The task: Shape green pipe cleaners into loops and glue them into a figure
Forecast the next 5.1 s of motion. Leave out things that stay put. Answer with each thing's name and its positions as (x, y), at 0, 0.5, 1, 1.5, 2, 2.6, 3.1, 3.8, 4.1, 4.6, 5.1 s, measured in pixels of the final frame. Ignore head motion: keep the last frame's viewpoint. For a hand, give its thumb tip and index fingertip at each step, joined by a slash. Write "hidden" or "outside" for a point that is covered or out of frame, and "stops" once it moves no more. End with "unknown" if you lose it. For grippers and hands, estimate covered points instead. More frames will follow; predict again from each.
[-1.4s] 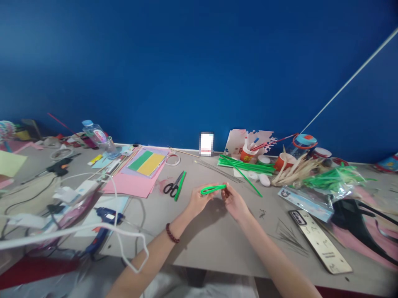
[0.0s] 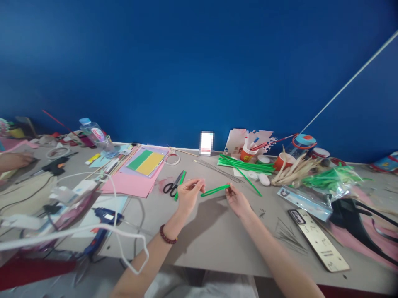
folded green pipe cleaner: (216, 190) (216, 187) (216, 188) (208, 181) (212, 174) (207, 185) (202, 201) (213, 188) (211, 199) (214, 193) (218, 190)
folded green pipe cleaner: (181, 184) (181, 184) (181, 184) (181, 184) (181, 184) (181, 184) (181, 184) (181, 184) (181, 181) (184, 184) (193, 182)
long green pipe cleaner: (249, 182) (249, 182) (249, 182) (246, 177) (246, 166) (253, 170) (253, 170) hidden hidden hidden hidden
left hand: (203, 181)/(203, 183) (215, 190)/(215, 184) (213, 189)/(213, 188) (198, 176)/(199, 177) (204, 181)/(203, 177) (205, 184)/(205, 179) (211, 188)/(208, 180) (209, 188)/(210, 180) (182, 182)/(181, 177) (186, 182)/(187, 180) (196, 181)/(198, 178)
right hand: (227, 183)/(230, 185) (231, 181)/(232, 182) (228, 182)/(230, 184) (237, 176)/(238, 171) (247, 167)/(248, 168) (211, 187)/(208, 186) (211, 191)/(211, 190) (221, 183)/(221, 183) (223, 183)/(226, 183) (217, 186)/(219, 184) (225, 182)/(227, 182)

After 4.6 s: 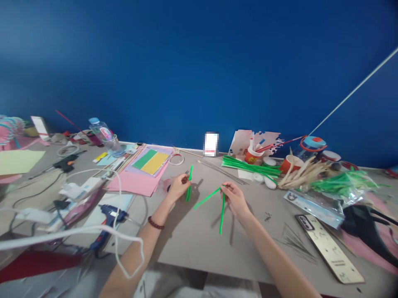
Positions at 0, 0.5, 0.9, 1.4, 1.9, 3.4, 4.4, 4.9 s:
folded green pipe cleaner: (219, 194) (223, 191) (217, 200) (223, 182) (212, 189) (212, 190) (236, 181) (233, 182)
folded green pipe cleaner: (189, 184) (198, 182) (195, 184) (200, 188) (204, 192) (205, 210) (215, 194) (208, 196)
left hand: (191, 182)/(191, 180) (201, 181)/(203, 179) (196, 182)/(198, 180) (199, 182)/(199, 186) (202, 184)/(200, 185) (214, 196)/(213, 205) (213, 197)/(209, 207) (215, 193)/(217, 196)
right hand: (222, 187)/(224, 185) (230, 183)/(233, 183) (230, 184)/(228, 181) (237, 191)/(237, 186) (225, 202)/(218, 198) (214, 196)/(211, 189) (230, 183)/(228, 180) (223, 188)/(223, 186)

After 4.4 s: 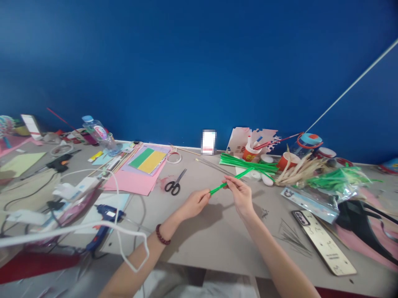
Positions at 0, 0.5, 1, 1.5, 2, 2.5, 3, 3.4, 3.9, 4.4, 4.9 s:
folded green pipe cleaner: (234, 179) (231, 180) (230, 181) (232, 181) (232, 182) (232, 182) (234, 183) (231, 180) (220, 215) (217, 211) (211, 209)
folded green pipe cleaner: (212, 192) (206, 194) (201, 199) (201, 211) (205, 196) (196, 195) (199, 213) (198, 210) (199, 212) (199, 210) (203, 210)
left hand: (210, 195)/(207, 205) (213, 191)/(214, 194) (211, 194)/(215, 195) (214, 194)/(212, 199) (212, 194)/(212, 190) (211, 195)/(214, 197) (214, 195)/(213, 201) (214, 192)/(214, 196) (212, 191)/(213, 193) stops
right hand: (228, 181)/(226, 178) (220, 186)/(220, 184) (215, 189)/(213, 191) (216, 191)/(215, 193) (217, 188)/(217, 193) (216, 188)/(218, 196) (217, 191)/(215, 193) (215, 190)/(214, 191) (215, 196)/(208, 193) (212, 193)/(210, 190) (212, 193)/(209, 192)

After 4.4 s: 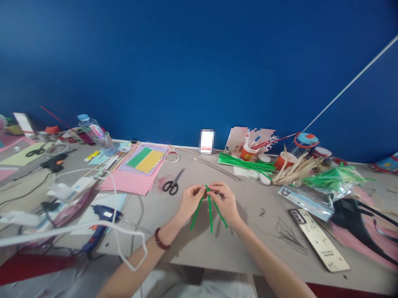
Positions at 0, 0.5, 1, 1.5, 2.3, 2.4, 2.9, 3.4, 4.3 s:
folded green pipe cleaner: (215, 210) (209, 209) (209, 210) (205, 210) (212, 209) (212, 210) (207, 201) (210, 192) (213, 204)
folded green pipe cleaner: (197, 209) (201, 209) (200, 210) (202, 212) (208, 210) (208, 209) (205, 204) (208, 193) (202, 192)
left hand: (208, 188)/(210, 190) (209, 188)/(210, 190) (211, 191)/(213, 193) (214, 195)/(215, 199) (216, 199)/(221, 201) (214, 195)/(221, 200) (212, 191)/(213, 200) (211, 193)/(214, 200) (208, 190)/(209, 190)
right hand: (210, 192)/(208, 189) (210, 192)/(207, 191) (209, 191)/(208, 186) (213, 190)/(210, 191) (217, 186)/(216, 190) (217, 187)/(215, 191) (213, 190)/(208, 190) (213, 189)/(211, 192) (212, 190)/(212, 191)

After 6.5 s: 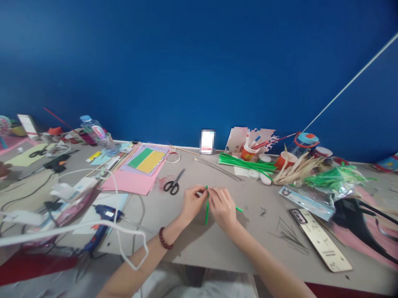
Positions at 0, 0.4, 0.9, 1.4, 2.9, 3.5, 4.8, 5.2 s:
folded green pipe cleaner: (208, 206) (207, 205) (207, 204) (207, 199) (209, 200) (214, 189) hidden (208, 188)
folded green pipe cleaner: (200, 195) (201, 205) (203, 204) (205, 201) (207, 201) (213, 190) hidden (206, 189)
left hand: (208, 190)/(209, 194) (207, 188)/(207, 189) (206, 188)/(208, 189) (211, 189)/(215, 185) (213, 189)/(212, 199) (212, 190)/(214, 197) (206, 185)/(201, 193) (208, 188)/(204, 197)
right hand: (211, 196)/(204, 188) (209, 193)/(207, 188) (207, 193)/(211, 196) (212, 188)/(215, 186) (218, 185)/(213, 186) (213, 189)/(213, 197) (213, 197)/(202, 185) (215, 189)/(212, 181)

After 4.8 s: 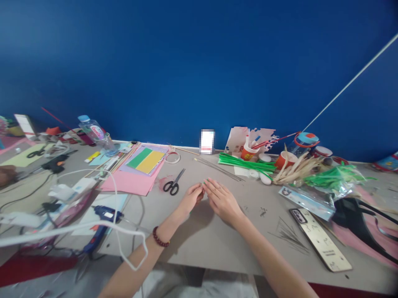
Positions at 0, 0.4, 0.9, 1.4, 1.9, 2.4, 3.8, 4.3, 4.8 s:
folded green pipe cleaner: hidden (207, 188) (211, 196) (210, 191) (205, 201) (204, 194) (202, 187) (207, 187) (208, 187)
folded green pipe cleaner: hidden (206, 189) (210, 197) (209, 191) (204, 203) (202, 196) (201, 189) (206, 188) (207, 188)
long green pipe cleaner: hidden hidden hidden hidden hidden (244, 167) (221, 196) (230, 208) (225, 226)
left hand: (206, 186)/(201, 193) (207, 189)/(204, 198) (213, 193)/(211, 202) (211, 190)/(208, 199) (209, 194)/(204, 199) (207, 188)/(204, 196) (205, 185)/(202, 192) (207, 189)/(205, 197) (207, 191)/(207, 198)
right hand: (213, 197)/(201, 186) (215, 189)/(212, 181) (212, 192)/(212, 199) (213, 189)/(210, 185) (211, 190)/(209, 189) (232, 166)/(229, 163) (210, 191)/(206, 193) stops

